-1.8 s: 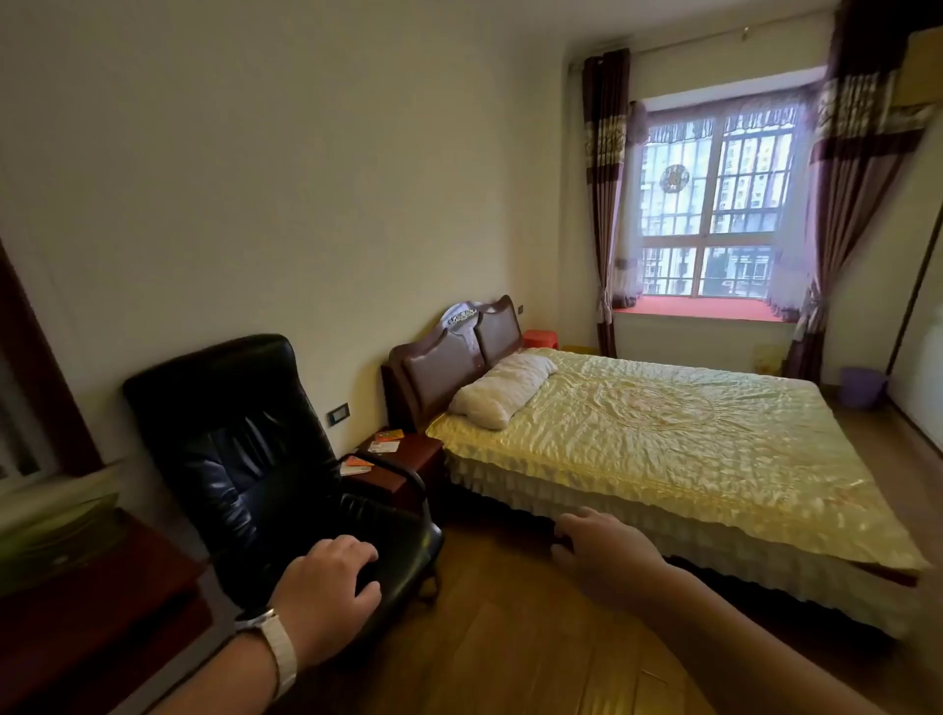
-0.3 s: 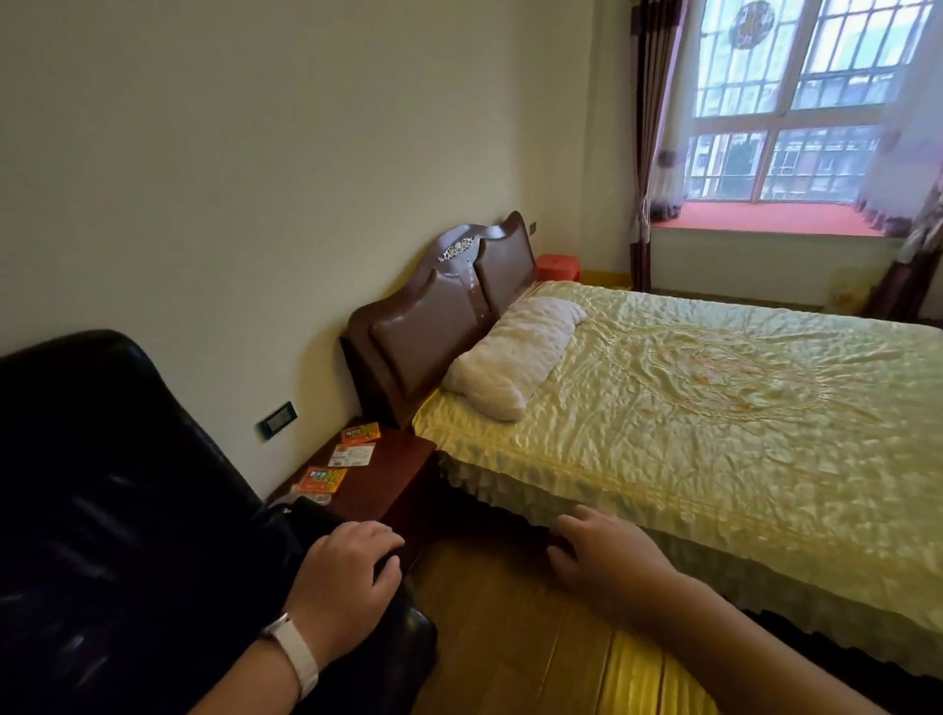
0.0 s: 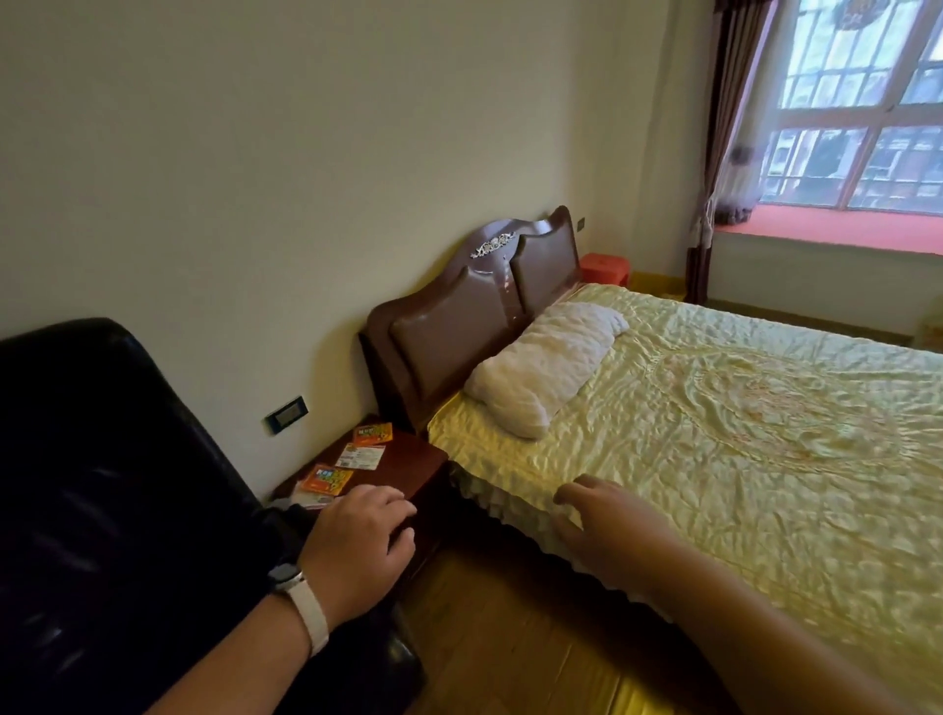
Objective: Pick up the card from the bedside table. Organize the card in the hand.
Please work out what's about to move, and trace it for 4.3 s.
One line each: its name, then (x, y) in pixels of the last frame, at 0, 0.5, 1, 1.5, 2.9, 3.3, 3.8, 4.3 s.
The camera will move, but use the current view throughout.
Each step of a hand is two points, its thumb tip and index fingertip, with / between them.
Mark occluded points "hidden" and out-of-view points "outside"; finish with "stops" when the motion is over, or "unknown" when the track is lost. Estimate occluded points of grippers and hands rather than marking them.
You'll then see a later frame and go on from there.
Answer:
white-backed heat patch packet: (311, 497) (311, 497) (311, 497) (311, 497) (311, 497) (309, 501) (305, 494) (295, 483)
left hand: (409, 532)/(410, 520) (404, 443)/(402, 433) (373, 374)/(370, 371) (358, 368)/(349, 372) (313, 479)/(312, 486) (306, 503)/(299, 523) (298, 505)/(299, 505) (292, 494)/(295, 492)
right hand: (552, 510)/(552, 502) (489, 433)/(490, 431) (435, 346)/(435, 347) (404, 349)/(403, 355) (337, 449)/(337, 452) (330, 475)/(326, 467) (321, 493)/(314, 472) (317, 483)/(310, 468)

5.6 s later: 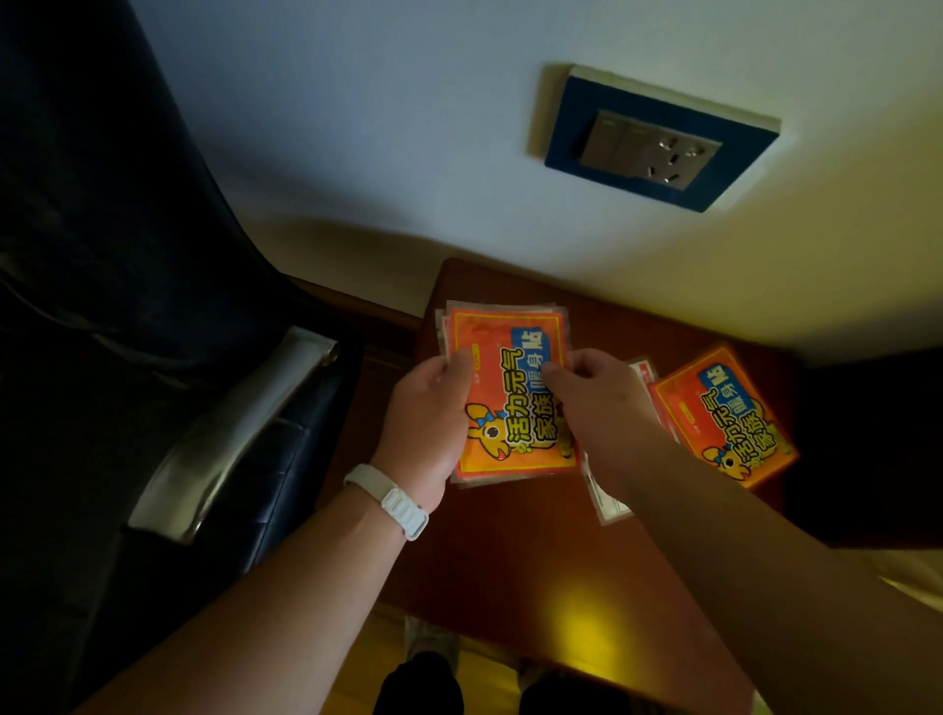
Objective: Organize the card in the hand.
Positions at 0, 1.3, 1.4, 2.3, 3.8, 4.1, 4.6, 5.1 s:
white-backed heat patch packet: (626, 439) (616, 419) (614, 417) (621, 353) (613, 382) (611, 379) (598, 386) hidden
orange heat patch packet: (723, 417) (723, 417) (723, 417) (723, 417) (704, 409) (697, 420) (725, 369) (614, 423)
left hand: (473, 350)/(492, 368) (502, 381)/(508, 370) (504, 382)/(510, 371) (498, 376)/(508, 356) (590, 370)/(599, 360) (586, 367)/(593, 356) (584, 364)/(598, 352) (609, 388)/(618, 379)
right hand: (542, 361)/(539, 375) (581, 454)/(659, 422) (579, 453)/(655, 419) (608, 401)/(614, 407) (679, 434)/(736, 387) (711, 428)/(723, 416) (732, 388)/(744, 390) (650, 438)/(679, 404)

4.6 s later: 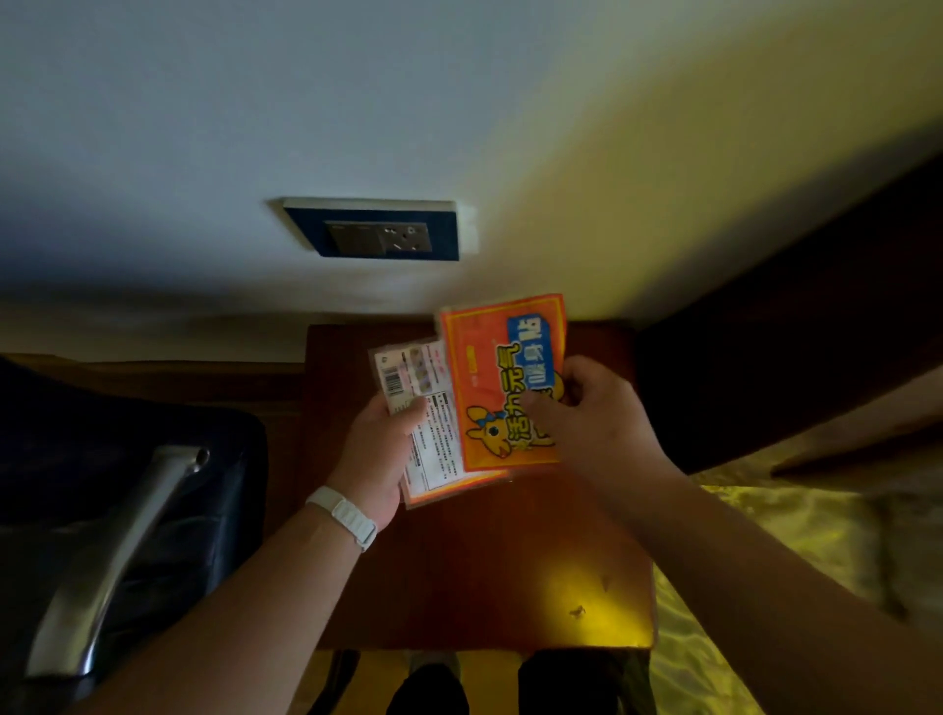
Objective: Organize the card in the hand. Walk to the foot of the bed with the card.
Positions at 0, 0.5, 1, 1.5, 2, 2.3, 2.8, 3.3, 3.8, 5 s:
orange heat patch packet: (507, 383) (443, 449) (495, 452) hidden hidden hidden hidden hidden hidden hidden
left hand: (423, 400)/(435, 385) (439, 418)/(448, 407) (481, 406)/(483, 377) unknown
right hand: (523, 394)/(532, 393) (474, 452)/(498, 413) (563, 448)/(581, 362) unknown

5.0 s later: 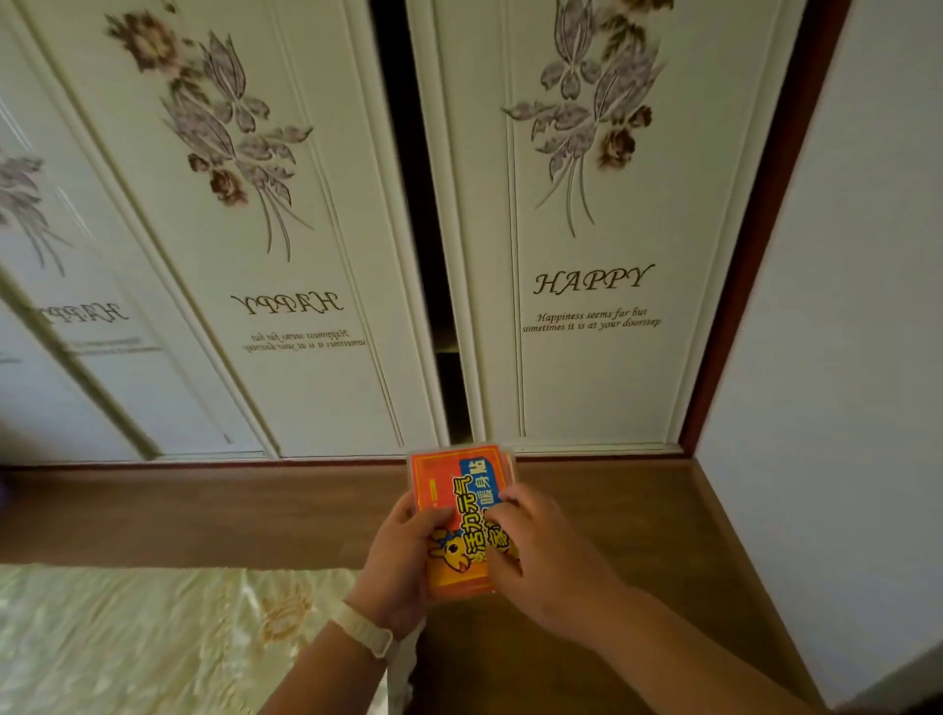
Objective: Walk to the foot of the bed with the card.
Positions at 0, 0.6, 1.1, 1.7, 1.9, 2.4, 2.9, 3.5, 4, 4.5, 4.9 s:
orange heat patch packet: (464, 520) (499, 389) (425, 316) (354, 299) (335, 291) (264, 313) (119, 333) (7, 361) outside outside outside
left hand: (455, 514)/(458, 494) (489, 388)/(492, 378) (420, 317)/(423, 315) (350, 302)/(348, 298) (330, 293)/(324, 293) (262, 317)/(254, 317) (114, 336)/(105, 339) outside outside outside outside
right hand: (480, 540)/(480, 499) (515, 392)/(510, 375) (432, 311)/(431, 301) (365, 291)/(358, 287) (348, 283)/(339, 282) (278, 303)/(265, 303) (132, 324)/(118, 322) (23, 350)/(7, 351) outside outside outside

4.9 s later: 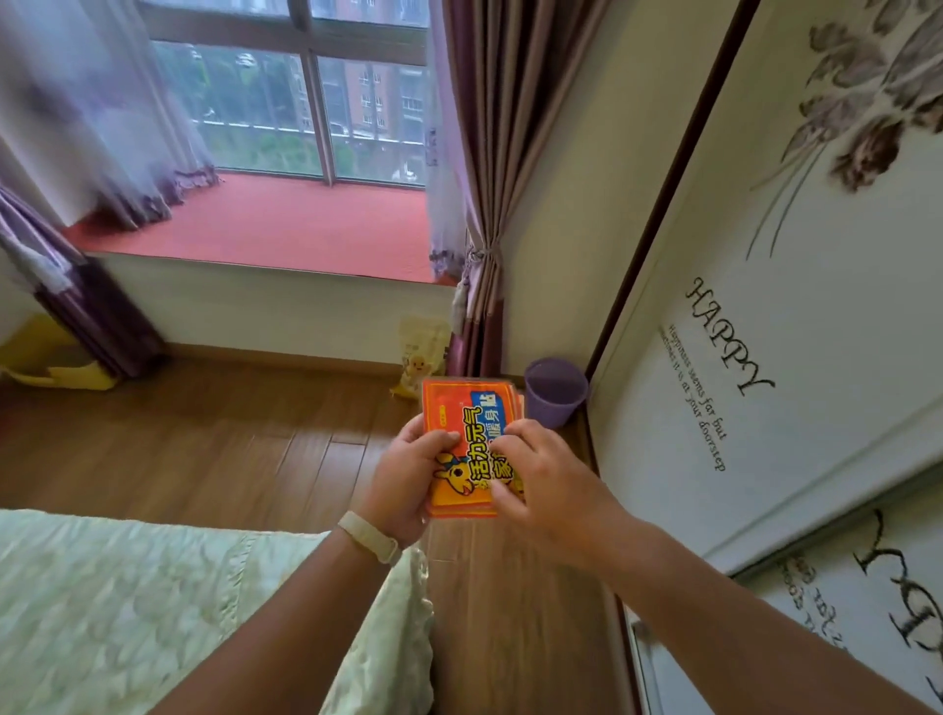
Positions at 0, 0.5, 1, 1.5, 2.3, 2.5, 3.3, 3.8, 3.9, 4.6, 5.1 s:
orange heat patch packet: (470, 448) (501, 331) (504, 268) (390, 247) (199, 206) (162, 190) outside outside outside outside outside
left hand: (457, 438)/(460, 420) (492, 326)/(490, 319) (494, 264)/(488, 260) (380, 249)/(375, 247) (189, 209)/(184, 211) (152, 192)/(145, 195) outside outside outside outside outside
right hand: (489, 477)/(492, 441) (523, 339)/(520, 318) (524, 268)/(514, 252) (407, 244)/(399, 237) (217, 196)/(207, 191) (183, 182)/(172, 177) (1, 192)/outside outside outside outside outside

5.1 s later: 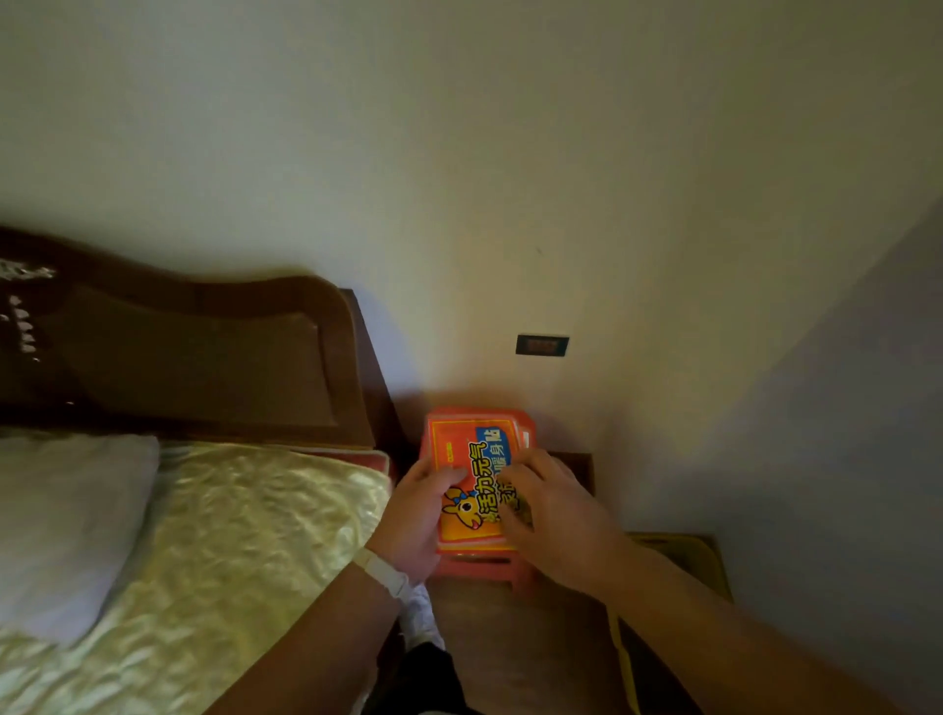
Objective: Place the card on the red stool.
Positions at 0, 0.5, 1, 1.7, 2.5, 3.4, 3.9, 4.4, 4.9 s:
orange heat patch packet: (479, 482) (440, 375) (457, 382) (461, 434) stops
left hand: (466, 474)/(469, 455) (434, 370)/(442, 362) (453, 375)/(456, 373) (457, 430)/(459, 426) (449, 463)/(439, 434) (453, 421)/(439, 400) (454, 420)/(449, 413) (455, 419)/(445, 406) (447, 467)/(442, 436)
right hand: (502, 502)/(500, 472) (444, 376)/(450, 363) (465, 384)/(468, 374) (469, 442)/(471, 428) (466, 468)/(478, 435) (470, 423)/(483, 412) (471, 426)/(475, 415) (471, 426)/(480, 414) (467, 470)/(471, 440)

